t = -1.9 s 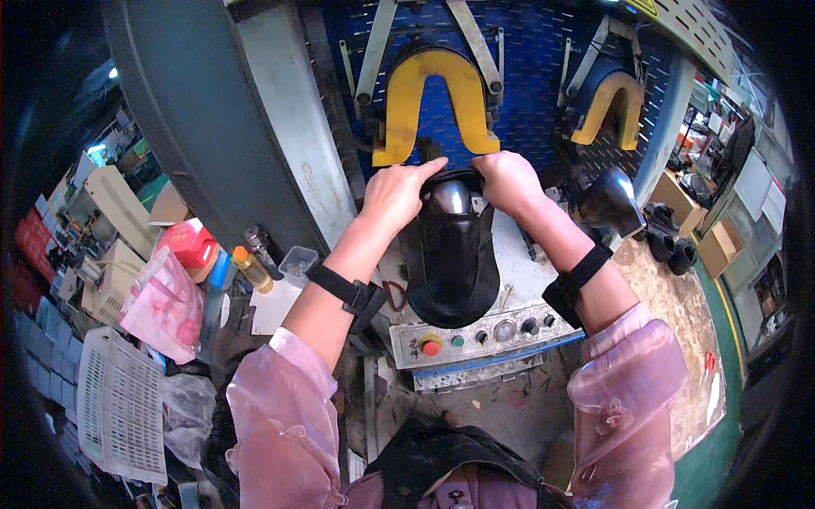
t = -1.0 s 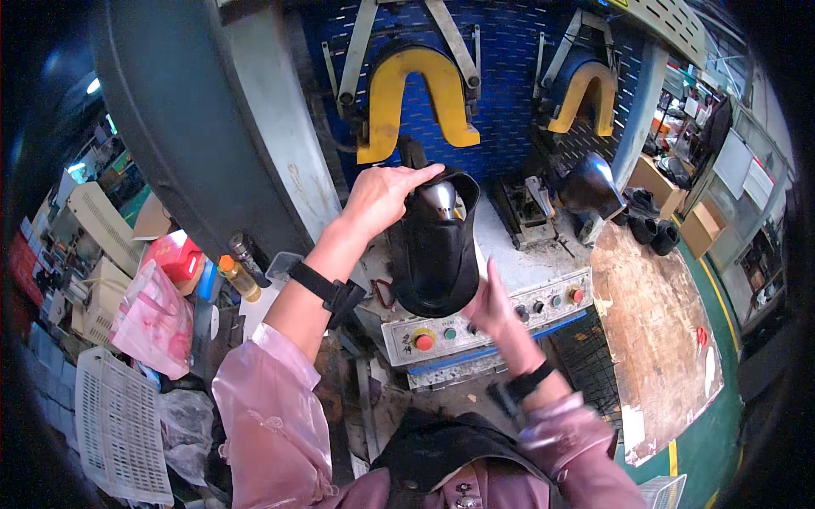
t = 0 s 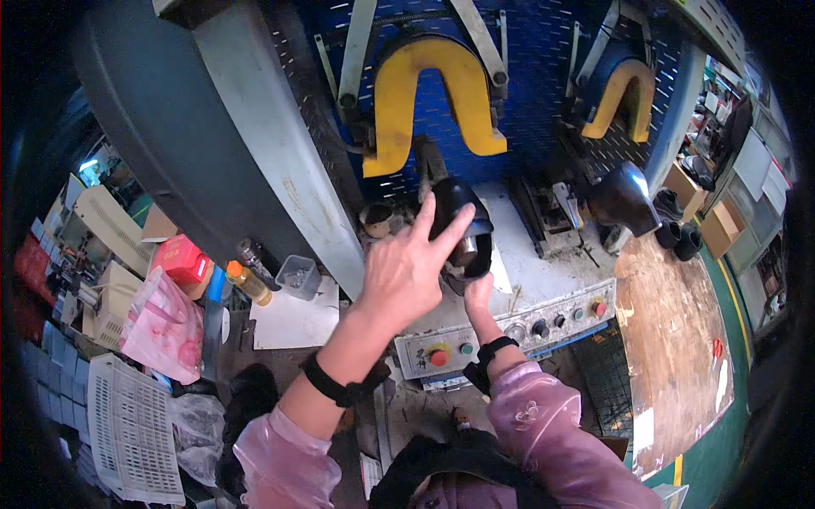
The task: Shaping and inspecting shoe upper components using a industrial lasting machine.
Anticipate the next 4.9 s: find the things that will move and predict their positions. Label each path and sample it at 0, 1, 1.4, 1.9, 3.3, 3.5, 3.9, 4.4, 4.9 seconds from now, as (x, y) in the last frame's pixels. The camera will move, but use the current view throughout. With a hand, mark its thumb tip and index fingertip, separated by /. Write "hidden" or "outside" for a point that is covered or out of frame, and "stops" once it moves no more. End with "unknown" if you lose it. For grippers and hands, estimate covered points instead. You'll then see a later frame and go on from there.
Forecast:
black leather shoe upper: (456, 229) (471, 232) (489, 235) (477, 244) (519, 211) (446, 253) (448, 238) stops
black leather shoe upper: hidden (256, 427) (256, 427) (256, 427) (256, 427) (256, 427) (256, 427) (256, 427) outside
left hand: (429, 259)/(471, 208) (439, 270)/(447, 265) (435, 269)/(443, 260) (444, 265)/(447, 255) (443, 239)/(445, 229) (445, 242)/(451, 242) (312, 381)/(312, 375) (262, 407)/(246, 401) (236, 499)/(240, 494)
right hand: (477, 261)/(467, 268) (466, 282)/(472, 266) (485, 320)/(492, 304) (465, 284)/(472, 268) (472, 247)/(471, 235) (474, 243)/(470, 231) (499, 232)/(490, 229) (393, 363)/(394, 366) (350, 418)/(352, 419)

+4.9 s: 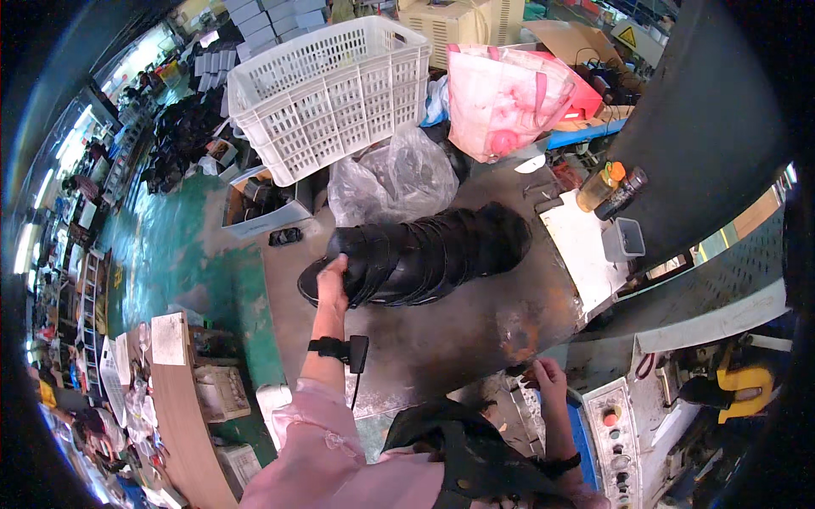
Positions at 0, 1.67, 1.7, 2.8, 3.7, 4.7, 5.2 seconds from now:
black leather shoe upper: (326, 280) outside outside hidden (694, 490) (703, 484) (699, 482)
left hand: (341, 254)/(350, 254) outside outside outside unknown
right hand: (538, 364)/(534, 364) outside outside outside unknown

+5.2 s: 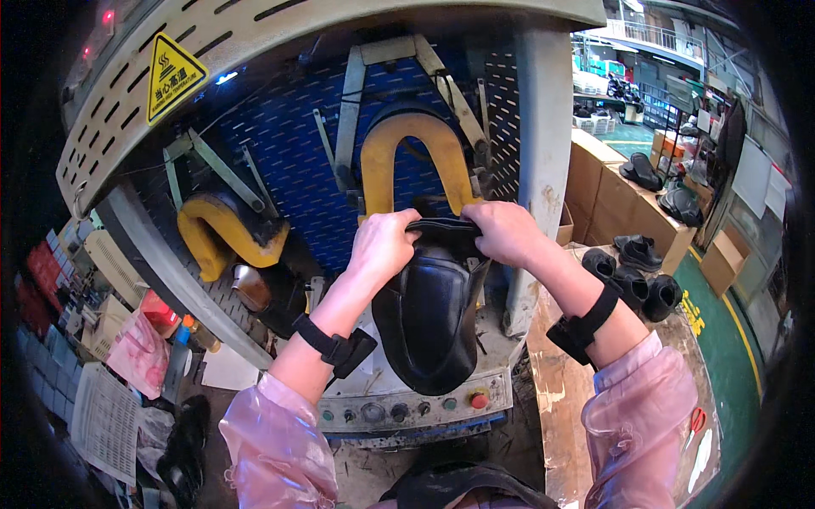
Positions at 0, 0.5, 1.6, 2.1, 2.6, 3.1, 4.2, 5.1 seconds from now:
black leather shoe upper: (430, 305) (429, 319) (434, 332) (428, 338) (439, 329) (445, 318) (469, 300) (496, 311)
left hand: (417, 232)/(418, 221) (416, 244)/(418, 234) (397, 273)/(433, 240) (411, 280)/(442, 242) (411, 296)/(439, 252) (444, 278)/(450, 261) (446, 331)/(452, 326) (452, 330)/(458, 323)
right hand: (483, 239)/(470, 222) (476, 252)/(466, 237) (495, 334)/(476, 326) (478, 388)/(472, 373) (472, 371)/(464, 365) (476, 362)/(467, 355) (480, 334)/(473, 333) (502, 349)/(505, 342)

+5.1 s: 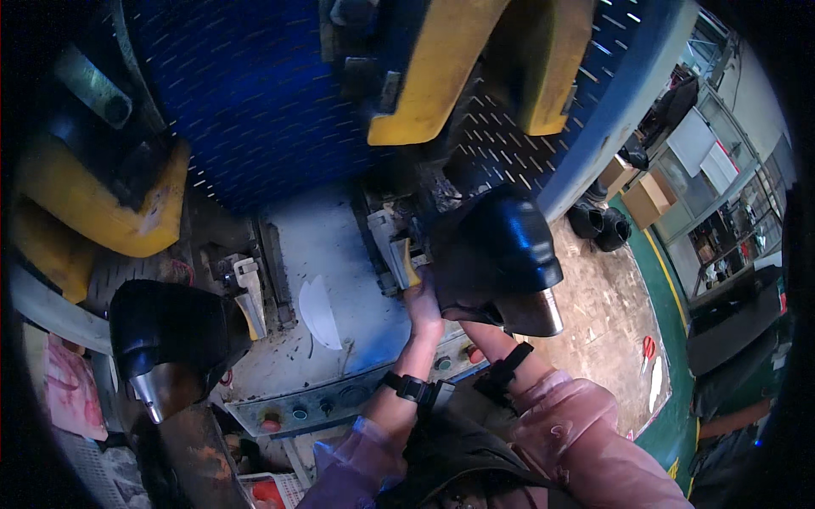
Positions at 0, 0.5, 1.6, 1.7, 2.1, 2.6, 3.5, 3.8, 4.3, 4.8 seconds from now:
black leather shoe upper: (178, 331) (178, 331) (178, 331) (178, 331) (186, 408) (422, 480) (653, 413) (664, 410) (661, 358) (648, 372)
black leather shoe upper: (493, 252) (455, 212) (443, 242) stops
left hand: (428, 273)/(432, 264) (421, 248)/(426, 239) (194, 407)/(190, 400) (152, 369)/(132, 352) (151, 428)/(143, 429) (385, 488)/(393, 473) (616, 410)/(610, 424) (622, 398)/(626, 404) (606, 373)/(611, 378) (616, 377)/(622, 377)
right hand: (480, 288)/(478, 277) (448, 234)/(448, 222) (460, 260)/(449, 263) (432, 301)/(423, 303) (299, 360)/(279, 327) outside/(465, 501) (661, 436)/(684, 424) (671, 439)/(692, 433) (689, 405)/(705, 397) (662, 392)/(668, 383)

